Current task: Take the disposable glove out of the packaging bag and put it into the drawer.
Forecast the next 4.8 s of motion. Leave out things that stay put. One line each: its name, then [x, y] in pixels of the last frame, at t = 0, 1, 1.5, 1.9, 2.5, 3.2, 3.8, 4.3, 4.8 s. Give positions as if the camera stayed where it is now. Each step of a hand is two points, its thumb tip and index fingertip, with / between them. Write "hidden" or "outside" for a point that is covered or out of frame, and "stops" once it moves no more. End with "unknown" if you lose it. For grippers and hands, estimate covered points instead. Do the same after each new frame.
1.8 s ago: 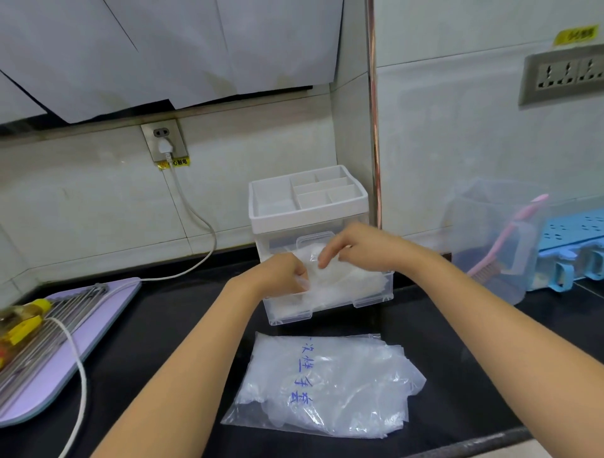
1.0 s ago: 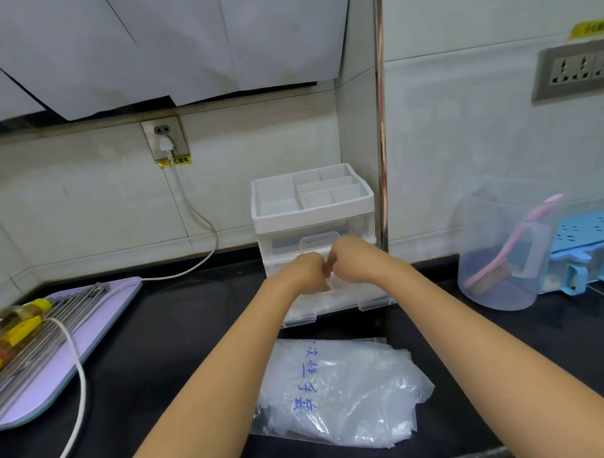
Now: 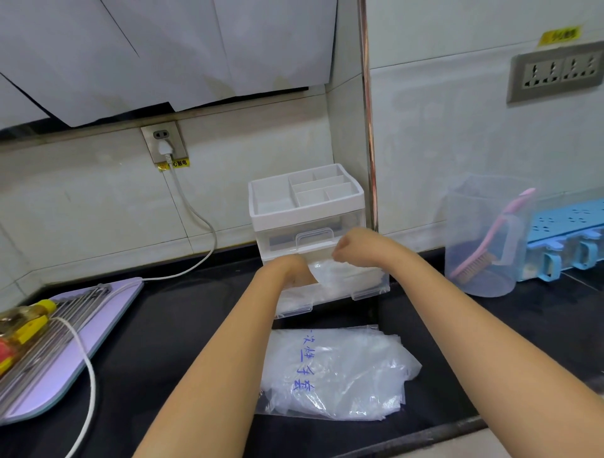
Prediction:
clear disposable glove: hidden hidden [411, 366] [452, 337] [455, 403] [374, 343] [320, 225] [329, 255] [324, 266]
left hand: [318, 281]/[307, 272] [388, 377]/[382, 352] [404, 388]/[397, 348] [409, 390]/[398, 353] [438, 375]/[425, 359] [378, 297]/[378, 298] [301, 210]/[292, 212] [305, 272]/[301, 277] [314, 276]/[310, 282]
right hand: [339, 254]/[343, 258] [394, 361]/[407, 362] [421, 348]/[420, 358] [491, 297]/[505, 318] [418, 339]/[432, 323] [361, 288]/[360, 280] [340, 179]/[340, 177] [362, 255]/[356, 255] [343, 258]/[321, 266]

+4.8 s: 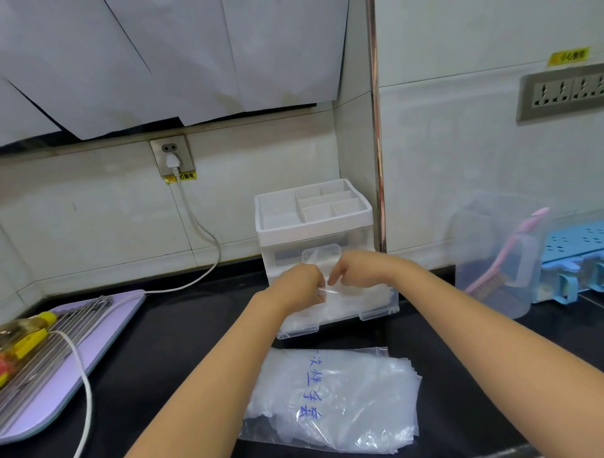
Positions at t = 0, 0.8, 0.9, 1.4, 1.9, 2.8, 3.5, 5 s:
clear disposable glove: [330, 283] [337, 293] [330, 292] [339, 295] [335, 294] hidden hidden hidden
clear disposable glove: hidden hidden hidden hidden hidden [409, 385] [443, 382] [384, 341]
left hand: [320, 294]/[316, 300] [324, 295]/[316, 289] [319, 301]/[309, 297] [325, 287]/[307, 283] [361, 328]/[365, 327] [416, 411]/[396, 366] [411, 407]/[394, 371] [371, 351]/[373, 351]
right hand: [350, 276]/[327, 283] [350, 295]/[332, 279] [350, 286]/[341, 279] [333, 279]/[334, 271] [406, 336]/[415, 346] [419, 378]/[418, 380] [500, 350]/[482, 350] [412, 234]/[386, 271]

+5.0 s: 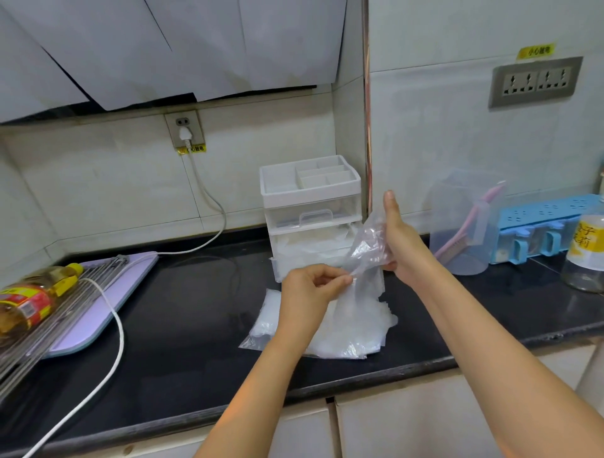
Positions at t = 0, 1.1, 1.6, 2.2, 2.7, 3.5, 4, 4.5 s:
clear disposable glove: [361, 274] [295, 254] [304, 241] [334, 241] [325, 259] [319, 250] [321, 245] [321, 245]
left hand: [350, 279]/[351, 278] [293, 213]/[298, 227] [283, 209]/[278, 211] [328, 245]/[323, 241] [327, 249]/[322, 253] [290, 259]/[303, 244] [308, 270]/[290, 279] [312, 341]/[284, 358]
right hand: [386, 192]/[367, 226] [330, 240]/[343, 202] [337, 195]/[336, 206] [342, 208]/[352, 206] [331, 247]/[319, 252] [333, 239]/[330, 237] [331, 271]/[341, 282] [342, 368]/[337, 323]

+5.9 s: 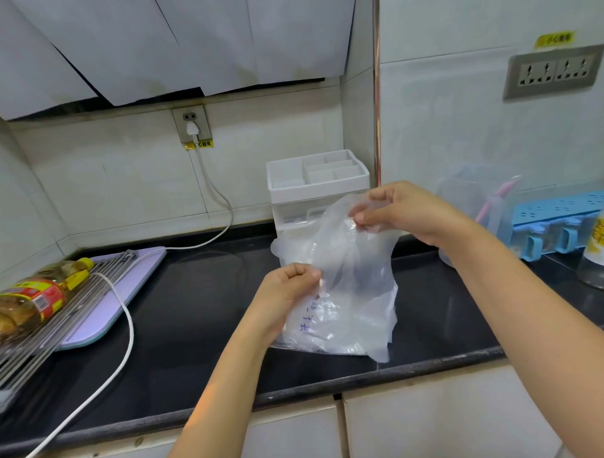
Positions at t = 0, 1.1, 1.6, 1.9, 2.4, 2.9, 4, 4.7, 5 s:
clear disposable glove: [349, 264] [341, 234] [340, 240] [341, 247] [332, 247] [334, 240] [328, 242] hidden hidden
left hand: [326, 275]/[323, 280] [333, 233]/[329, 246] [324, 232]/[322, 239] [334, 250]/[325, 248] [316, 250]/[313, 249] [325, 237]/[317, 238] [370, 324]/[368, 304] [379, 336]/[373, 308] [376, 334]/[368, 308]
right hand: [353, 220]/[348, 217] [352, 217]/[356, 227] [351, 231]/[366, 224] [338, 229]/[339, 224] [339, 254]/[342, 238] [345, 228]/[349, 227] [367, 322]/[373, 300] [391, 306]/[389, 304] [384, 315]/[389, 307]

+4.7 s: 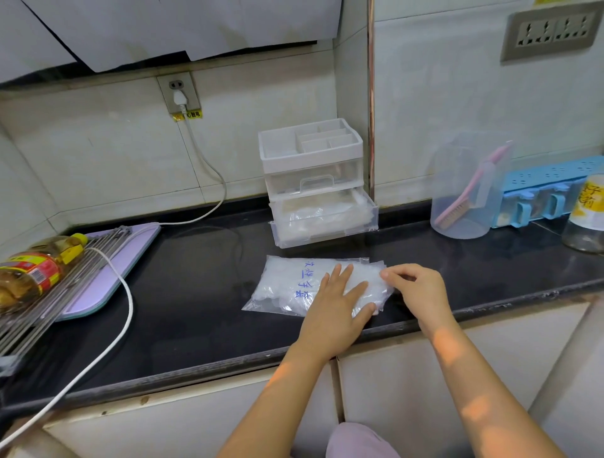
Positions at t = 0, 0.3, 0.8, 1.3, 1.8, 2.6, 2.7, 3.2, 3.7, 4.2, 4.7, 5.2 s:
clear disposable glove: hidden hidden [376, 284] [384, 278] [382, 275] [457, 191] [468, 209] [421, 239] [362, 204] [329, 194] [333, 205] [319, 215]
left hand: [371, 299]/[366, 274] [368, 297]/[361, 274] [370, 297]/[358, 273] [366, 293]/[357, 275] [373, 298]/[358, 274] [372, 272]/[363, 275] [358, 236]/[359, 238] [392, 200]/[405, 205] [317, 185]/[312, 186] [310, 147]/[314, 152] [323, 217]/[310, 215] [300, 221]/[306, 218]
right hand: [383, 271]/[381, 269] [376, 280]/[381, 272] [385, 282]/[381, 281] [391, 264]/[394, 268] [388, 251]/[382, 252] [415, 110]/[420, 119] [379, 148]/[383, 152] [353, 186]/[350, 186] [360, 155]/[366, 162] [346, 163]/[346, 171] [352, 175]/[347, 172] [338, 213]/[334, 211]

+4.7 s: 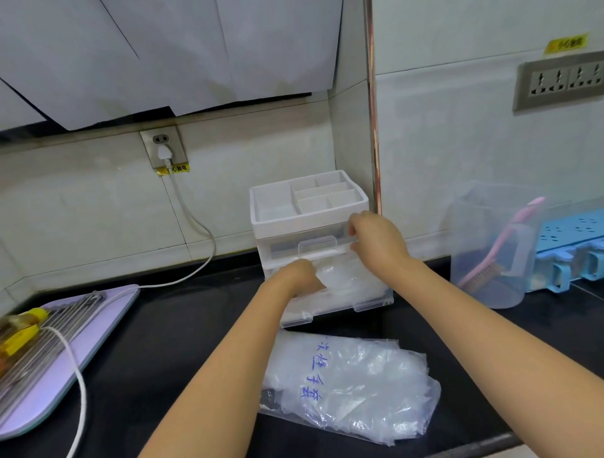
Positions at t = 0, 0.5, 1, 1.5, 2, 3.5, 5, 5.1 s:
clear disposable glove: [338, 276] [322, 286] [321, 287] [330, 288] [330, 288] hidden hidden hidden
clear disposable glove: hidden hidden hidden hidden hidden [485, 363] [424, 342] [414, 331]
clear glove packaging bag with blue writing: [336, 385] [336, 385] [336, 385] [336, 385] [332, 382] [330, 379] [346, 402] [346, 402]
left hand: [326, 286]/[311, 281] [299, 292]/[306, 285] [299, 296]/[303, 282] [319, 272]/[307, 274] [397, 383]/[396, 379] [401, 394]/[397, 365] [356, 320]/[374, 335] [348, 302]/[363, 315]
right hand: [359, 238]/[352, 233] [344, 282]/[338, 276] [342, 277]/[340, 268] [358, 257]/[380, 279] [417, 365]/[431, 377] [507, 316]/[504, 301] [393, 281]/[390, 269] [383, 275]/[378, 262]

